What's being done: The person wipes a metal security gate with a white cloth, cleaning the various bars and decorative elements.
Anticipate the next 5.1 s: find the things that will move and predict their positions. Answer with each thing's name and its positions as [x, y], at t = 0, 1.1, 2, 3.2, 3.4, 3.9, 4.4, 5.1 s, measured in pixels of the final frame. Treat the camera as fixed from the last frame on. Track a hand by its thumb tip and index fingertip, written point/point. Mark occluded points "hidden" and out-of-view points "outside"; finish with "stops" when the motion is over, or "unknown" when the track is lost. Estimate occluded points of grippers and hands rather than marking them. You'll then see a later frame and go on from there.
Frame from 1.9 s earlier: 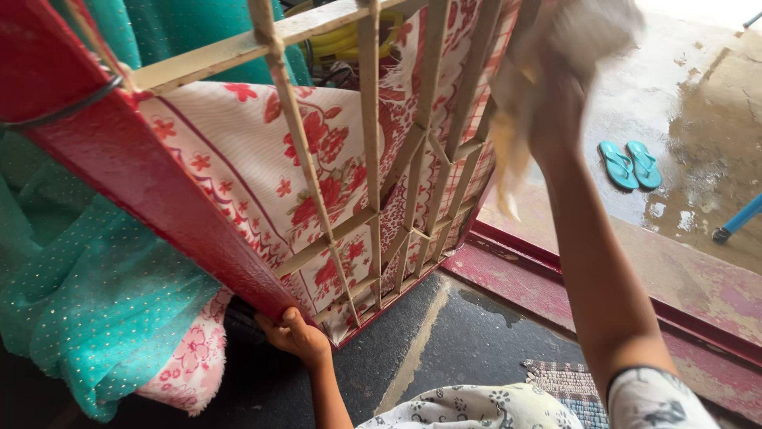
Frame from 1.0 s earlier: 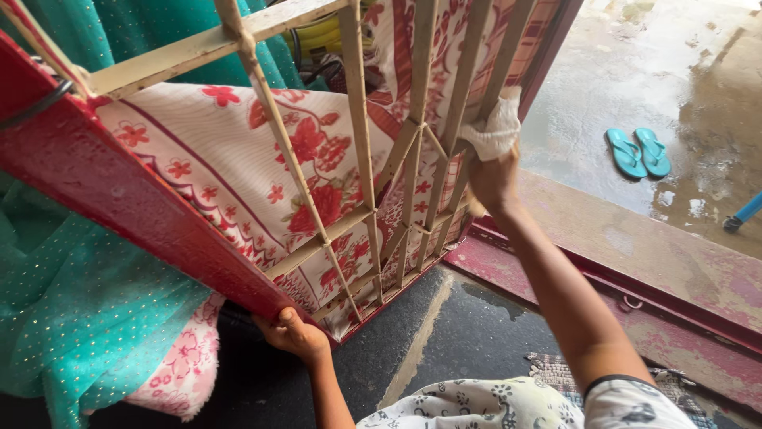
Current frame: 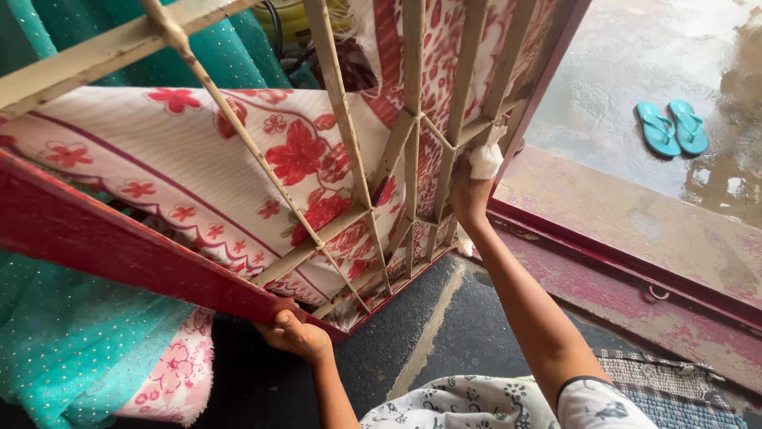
white cloth: [485, 161] [464, 216] [452, 218] [498, 221] [499, 177] [517, 224] [530, 227] [455, 265]
right hand: [467, 157]/[462, 160] [465, 226]/[466, 219] [441, 222]/[440, 214] [486, 212]/[480, 209] [483, 189]/[488, 176] [478, 172]/[488, 157] [479, 193]/[485, 175] [482, 229]/[477, 208]

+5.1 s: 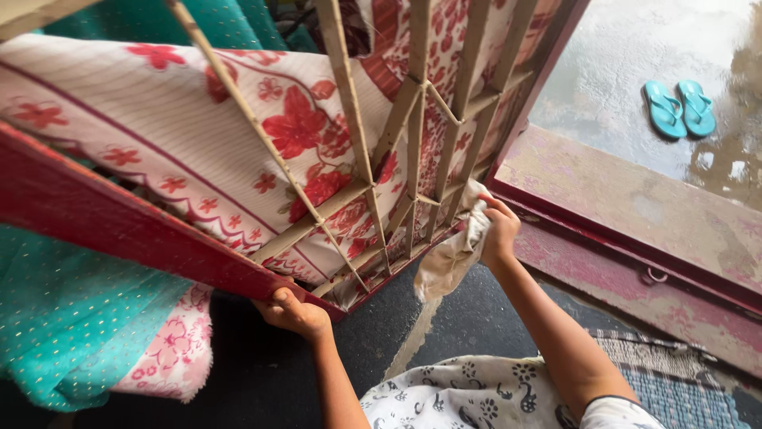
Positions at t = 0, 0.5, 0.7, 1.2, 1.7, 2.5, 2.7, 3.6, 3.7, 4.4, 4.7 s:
white cloth: [455, 248] [463, 193] [453, 214] [439, 239] [453, 225] outside [571, 49] [511, 171] [503, 179] [504, 182] [521, 152]
right hand: [483, 212]/[479, 190] [458, 204]/[466, 186] [460, 217]/[466, 201] [453, 207]/[459, 195] [443, 233]/[449, 216] [591, 11]/outside [534, 77]/[549, 52] [506, 172]/[508, 168] [501, 181]/[493, 183] [501, 182]/[492, 188] [506, 167]/[493, 164]

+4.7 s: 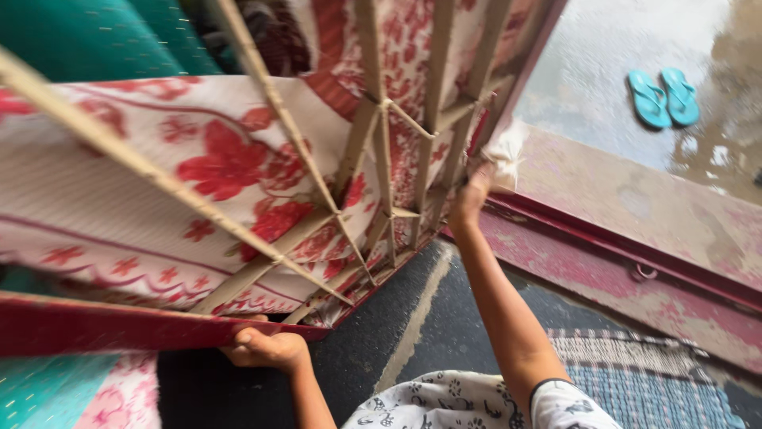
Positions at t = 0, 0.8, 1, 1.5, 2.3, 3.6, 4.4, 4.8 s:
white cloth: [504, 153] [499, 163] [484, 161] [444, 209] [450, 194] [438, 207] [434, 203] [431, 206]
left hand: [243, 337]/[235, 318] [241, 335]/[227, 310] [242, 338]/[211, 312] [241, 337]/[210, 311] [240, 337]/[208, 309] [243, 336]/[218, 309] [239, 331]/[222, 306] [238, 337]/[215, 308]
right hand: [488, 169]/[475, 165] [468, 174]/[471, 163] [458, 182]/[458, 169] [442, 200]/[442, 202] [435, 203]/[439, 185] [428, 219]/[423, 213] [416, 222]/[410, 208] [417, 225]/[412, 213]

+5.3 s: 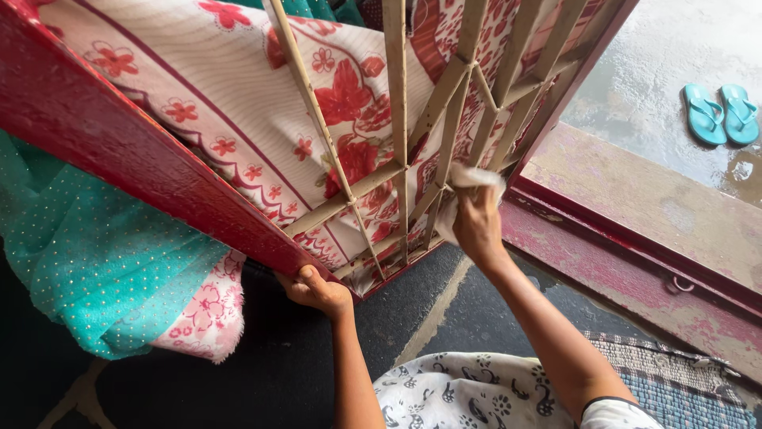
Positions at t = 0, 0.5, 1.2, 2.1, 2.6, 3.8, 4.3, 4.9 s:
white cloth: [472, 184] [460, 202] [462, 198] [477, 145] [510, 75] [445, 178] [462, 140] [443, 210]
right hand: [467, 197]/[459, 175] [464, 209]/[458, 186] [468, 191]/[470, 165] [516, 110]/[507, 81] [510, 104]/[509, 78] [426, 178]/[426, 165] [433, 147]/[433, 132] [410, 232]/[421, 213]

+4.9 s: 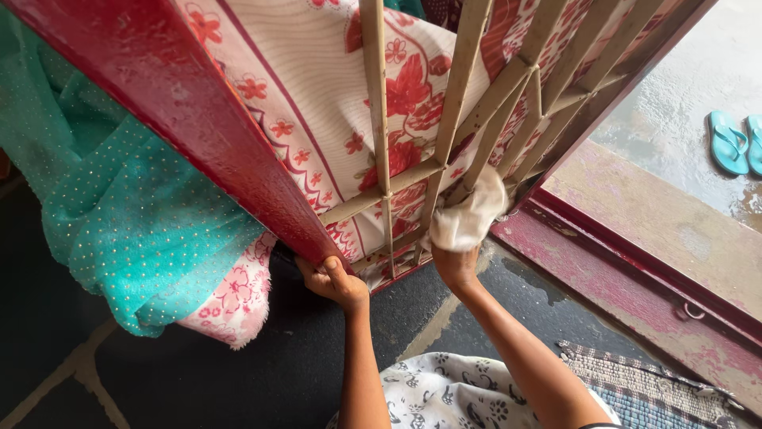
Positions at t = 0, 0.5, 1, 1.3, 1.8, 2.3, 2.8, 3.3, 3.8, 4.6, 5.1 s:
white cloth: [468, 212] [488, 220] [486, 207] [447, 248] [460, 218] [441, 260] [481, 215] [480, 211] [472, 241] [476, 275] [497, 227]
left hand: [329, 260]/[314, 239] [329, 258]/[312, 237] [327, 262]/[300, 237] [330, 261]/[309, 240] [330, 262]/[297, 238] [330, 261]/[326, 253] [328, 262]/[311, 244] [327, 264]/[293, 242] stops
right hand: [432, 231]/[445, 212] [498, 210]/[507, 196] [487, 223]/[483, 210] [461, 233]/[468, 211] [449, 213]/[452, 218] [440, 261]/[446, 262] [477, 228]/[481, 219] [465, 210]/[468, 204] [477, 245]/[479, 247] [475, 267]/[476, 265] [490, 247]/[496, 231]

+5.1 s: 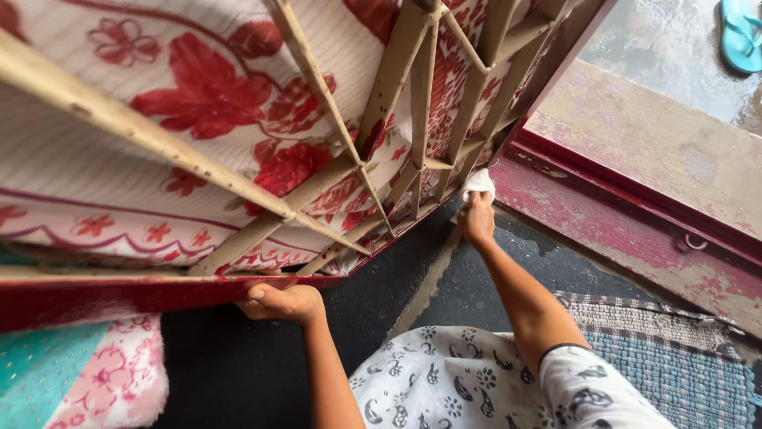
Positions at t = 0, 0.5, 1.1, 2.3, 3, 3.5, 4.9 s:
white cloth: [477, 186] [487, 181] [465, 198] [457, 218] [435, 226] [432, 230] [385, 264]
left hand: [255, 294]/[223, 266] [251, 295]/[229, 267] [254, 293]/[229, 265] [263, 288]/[256, 265] [260, 288]/[232, 258] [260, 289]/[226, 257] [261, 283]/[233, 251]
right hand: [472, 209]/[478, 190] [477, 201]/[481, 186] [458, 211]/[453, 193] [449, 223]/[433, 203] [422, 234]/[419, 220] [421, 248]/[418, 224] [374, 273]/[375, 268]

